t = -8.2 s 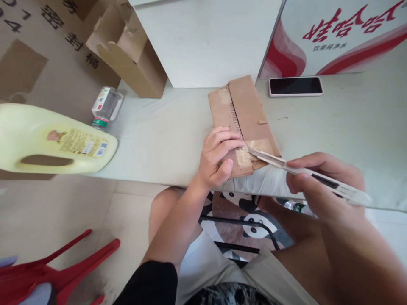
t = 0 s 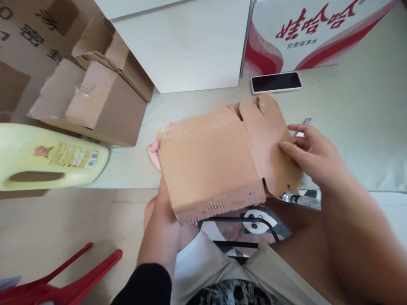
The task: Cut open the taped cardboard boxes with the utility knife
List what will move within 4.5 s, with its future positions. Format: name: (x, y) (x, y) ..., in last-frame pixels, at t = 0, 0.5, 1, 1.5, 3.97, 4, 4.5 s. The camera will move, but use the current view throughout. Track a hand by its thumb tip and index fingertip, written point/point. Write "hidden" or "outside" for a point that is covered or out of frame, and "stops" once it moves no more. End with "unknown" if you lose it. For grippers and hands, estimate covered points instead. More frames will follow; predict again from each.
small taped cardboard box: (226, 159) (236, 165) (320, 119) outside hidden hidden hidden
taped cardboard box with torn flaps: (97, 103) (97, 103) (97, 103) (97, 103) (216, 157) (215, 156) (226, 148)
left hand: (161, 140)/(175, 135) (165, 137)/(180, 129) (169, 135)/(181, 135) (162, 133)/(172, 138) (138, 141)/(156, 120) (141, 141)/(157, 120) (153, 146)/(170, 135)
right hand: (277, 145)/(284, 130) (287, 147)/(290, 156) unknown

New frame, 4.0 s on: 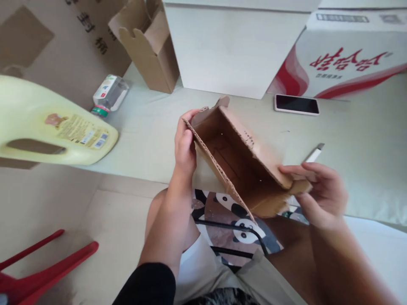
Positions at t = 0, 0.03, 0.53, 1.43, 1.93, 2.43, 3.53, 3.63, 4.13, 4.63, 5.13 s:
white utility knife: (312, 157) (312, 157) (312, 157) (312, 157) (312, 157) (312, 157) (312, 157) (312, 157) (312, 157) (311, 159) (350, 154)
taped cardboard box with torn flaps: (240, 161) (240, 160) (254, 154) (258, 161) (258, 159) (260, 159) (275, 131) (273, 136) (256, 138) stops
left hand: (187, 130)/(199, 113) (190, 131)/(200, 113) (201, 138)/(209, 130) (223, 139)/(221, 137) (227, 137)/(223, 122) (229, 140)/(233, 129) (247, 157)/(237, 171) (247, 162)/(235, 172) (254, 168)/(260, 160) (251, 163)/(257, 156) (251, 163)/(258, 156)
right hand: (291, 191)/(300, 168) (291, 192)/(299, 172) (307, 198)/(317, 158) (312, 167)/(305, 161) (317, 176)/(301, 168) (309, 174)/(302, 167) (304, 182)/(301, 157) (310, 180)/(304, 159) (282, 180)/(281, 160) (291, 168)/(293, 161) (352, 174)/(355, 183)

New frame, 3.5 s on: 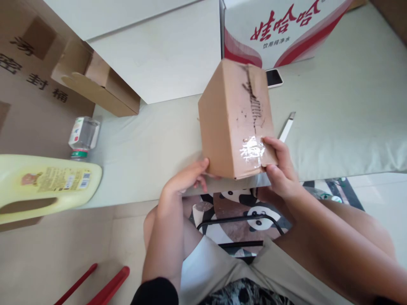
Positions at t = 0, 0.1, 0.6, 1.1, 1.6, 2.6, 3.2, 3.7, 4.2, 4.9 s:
white utility knife: (286, 130) (286, 130) (286, 130) (283, 135) (293, 127) (254, 175) (262, 183) (258, 187) (251, 177) (263, 174)
taped cardboard box with torn flaps: (235, 120) (235, 126) (215, 135) stops
left hand: (211, 157)/(213, 170) (215, 160)/(212, 172) (205, 171)/(215, 159) (202, 167)/(212, 155) stops
right hand: (265, 166)/(259, 141) (269, 163)/(261, 142) (247, 170)/(240, 150) (266, 150)/(270, 141) (297, 148)/(302, 156) (253, 193)/(241, 177) (262, 204)/(251, 190) (255, 202)/(249, 196) (248, 177)/(242, 183) (249, 173)/(247, 175)

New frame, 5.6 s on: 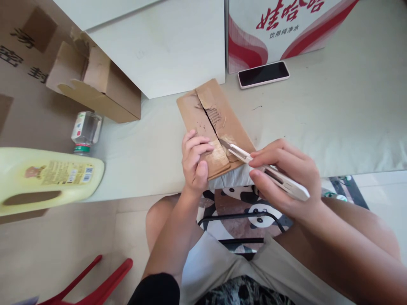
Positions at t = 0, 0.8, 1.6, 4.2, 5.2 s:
white utility knife: (265, 169) (272, 173) (265, 179) hidden (297, 137)
taped cardboard box with torn flaps: (216, 130) (217, 129) (218, 129) (221, 127) (215, 112)
left hand: (204, 162)/(214, 151) (204, 162)/(214, 151) (204, 163)/(215, 150) (226, 178)/(204, 144) (181, 138)/(171, 139)
right hand: (251, 171)/(251, 171) (256, 171)/(256, 173) (251, 178)/(249, 179) unknown

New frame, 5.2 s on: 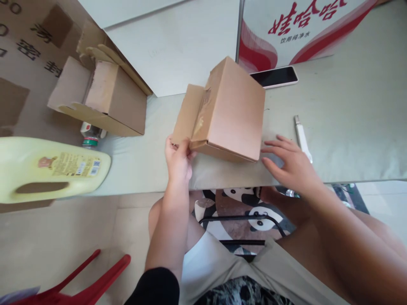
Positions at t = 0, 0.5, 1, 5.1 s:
taped cardboard box with torn flaps: (224, 112) (220, 116) (230, 118) (225, 146)
right hand: (264, 158)/(260, 151) (251, 162)/(247, 147) (262, 159)/(266, 158) (301, 138)/(298, 146)

